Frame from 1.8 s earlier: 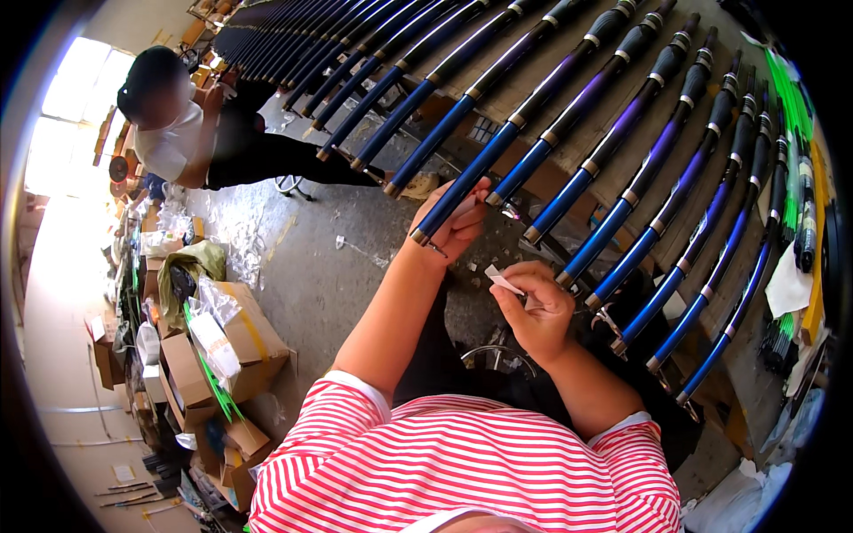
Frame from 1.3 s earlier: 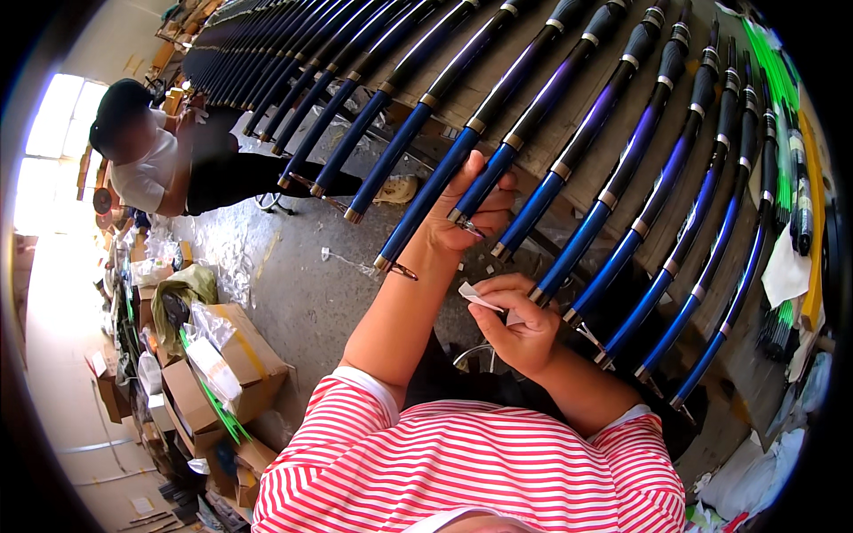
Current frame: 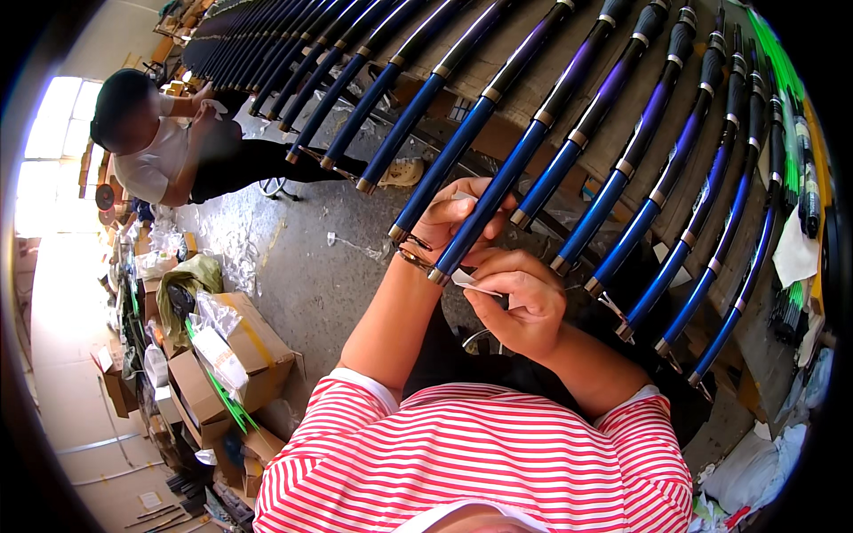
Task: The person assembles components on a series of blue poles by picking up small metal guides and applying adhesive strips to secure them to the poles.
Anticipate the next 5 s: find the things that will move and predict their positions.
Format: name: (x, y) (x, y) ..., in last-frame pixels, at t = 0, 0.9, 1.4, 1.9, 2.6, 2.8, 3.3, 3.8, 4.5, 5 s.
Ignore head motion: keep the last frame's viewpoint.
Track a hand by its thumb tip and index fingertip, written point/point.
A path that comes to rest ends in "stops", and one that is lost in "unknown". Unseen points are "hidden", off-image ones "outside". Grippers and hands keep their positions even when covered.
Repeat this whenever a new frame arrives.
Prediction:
small white adhesive strip: (471, 282) (489, 290) (501, 313) (515, 322) (507, 305) (499, 297) (491, 294) (488, 299) (483, 302) (539, 331)
blue and purple fishing pole: (544, 119) (542, 117) (526, 110) stops
left hand: (459, 201)/(510, 198) (459, 198)/(506, 202) (465, 150)/(497, 169) (513, 158)/(552, 180) (484, 209)/(546, 206) (480, 214)/(545, 207) (482, 219)/(548, 211) (487, 227)/(551, 215) (489, 239)/(532, 229) (497, 172)/(543, 191)
right hand: (469, 289)/(479, 286) (482, 298)/(497, 291) (496, 320)/(511, 315) (513, 331)/(528, 325) (508, 315)/(520, 311) (502, 309)/(513, 304) (492, 304)/(505, 300) (490, 308)/(503, 304) (490, 314)/(497, 306) (535, 334)/(551, 335)

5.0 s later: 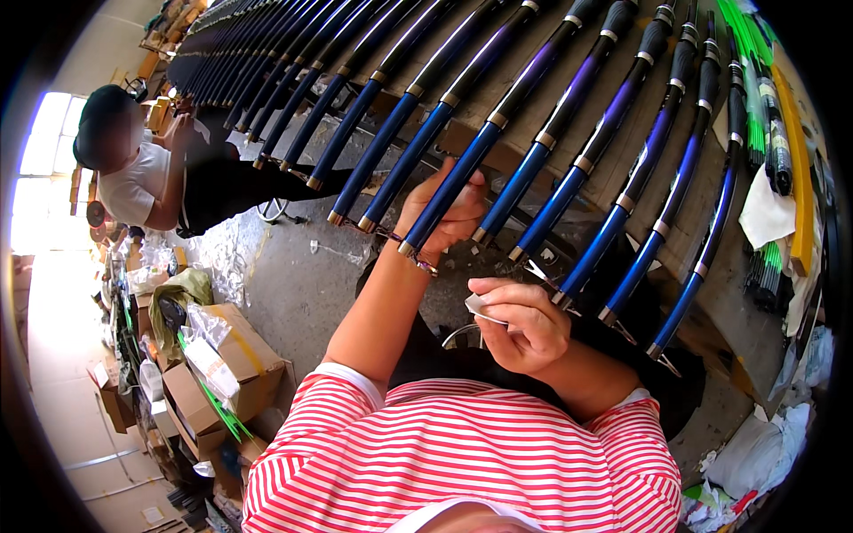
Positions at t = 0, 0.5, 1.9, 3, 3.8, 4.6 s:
small white adhesive strip: (478, 306) (497, 326) (464, 309) (463, 309) (459, 310) (474, 313)
left hand: (438, 163)/(484, 176) (464, 189)/(523, 194) (457, 237)/(512, 224) (458, 248)/(492, 246) (460, 237)/(508, 228) (468, 200)/(510, 213)
right hand: (477, 311)/(489, 309) (494, 333)/(508, 328) (471, 319)/(477, 313) (471, 319)/(477, 311) (467, 320)/(475, 314) (476, 318)/(487, 317)

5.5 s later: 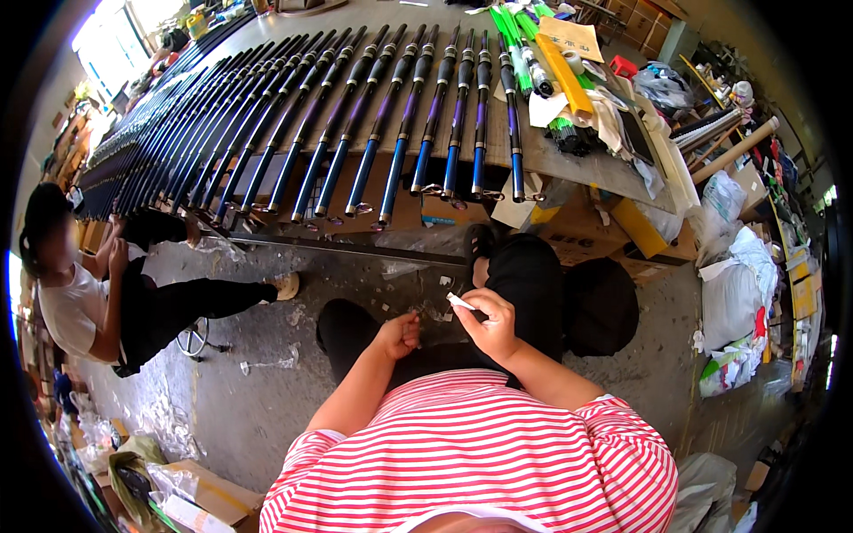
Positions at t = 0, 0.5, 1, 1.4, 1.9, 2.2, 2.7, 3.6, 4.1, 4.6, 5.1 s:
small white adhesive strip: (460, 301) (435, 283) (454, 288) (465, 294) (430, 267) (455, 284) (466, 272) (466, 269) (473, 266) (475, 254) (462, 272)
left hand: (414, 310)/(415, 320) (399, 309)/(398, 318) (435, 314)/(432, 327) (425, 329)/(428, 339) (386, 347)/(396, 362) (371, 310)/(379, 326) (433, 163)/(424, 159) (446, 178)/(427, 171) (441, 199)/(423, 191) (445, 196)/(425, 181) (419, 249)/(411, 252)
right hand: (459, 306)/(463, 304) (435, 289)/(439, 289) (453, 294)/(456, 292) (466, 299)/(467, 294) (439, 275)/(443, 270) (463, 292)/(468, 284) (471, 278)/(479, 268) (472, 273)/(478, 265) (479, 273)/(485, 261) (480, 262)/(485, 252) (468, 281)/(474, 271)

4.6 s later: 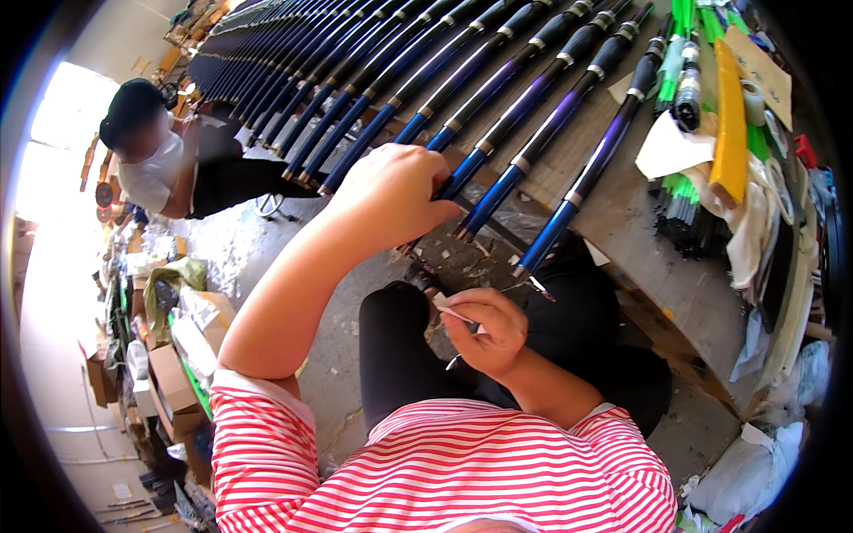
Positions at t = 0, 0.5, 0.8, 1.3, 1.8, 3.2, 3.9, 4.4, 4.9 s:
small white adhesive strip: (443, 302) (415, 312) (359, 318) (377, 310) (398, 307) (392, 293) (381, 287) stops
blue and purple fishing pole: (453, 125) (453, 125) (453, 125) (453, 125) (455, 124) (447, 128) (437, 130) stops
left hand: (447, 213)/(437, 180) (344, 276)/(339, 274) (364, 308)/(365, 306) (396, 260)/(402, 260) (412, 161)/(431, 176) (379, 218)/(423, 221) (378, 225)/(430, 226) (374, 228)/(423, 231) (369, 233)/(417, 234)
right hand: (444, 313)/(453, 308) (418, 324)/(426, 320) (371, 327)/(376, 323) (386, 317)/(389, 312) (401, 313)/(406, 306) (394, 303)/(400, 297) (383, 295)/(385, 287) stops

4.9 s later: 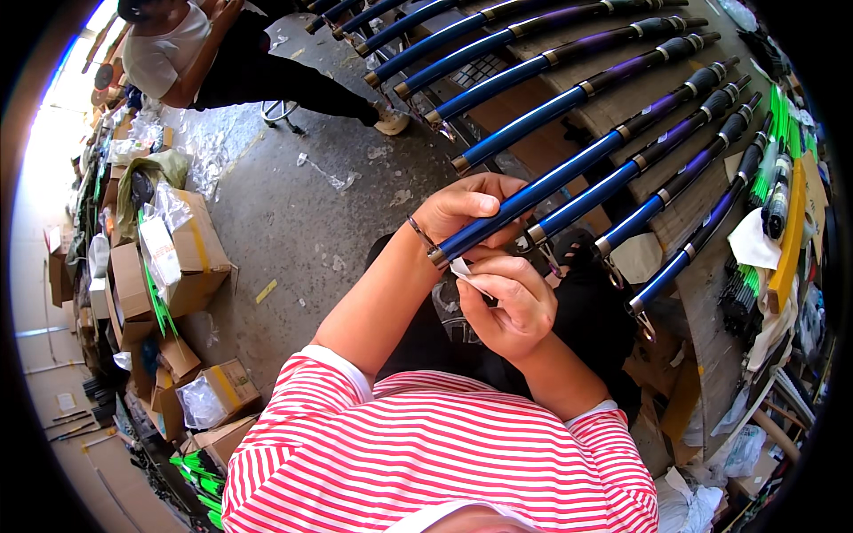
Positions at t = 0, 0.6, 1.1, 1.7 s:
small white adhesive strip: (462, 270) (460, 271) (490, 298) (544, 322)
left hand: (487, 200)/(526, 216) (491, 210)/(530, 218) (472, 195)/(533, 206) (551, 168)/(584, 194)
right hand: (461, 281)/(473, 276) (461, 281)/(473, 276) (486, 307)/(502, 304) (532, 325)/(557, 329)

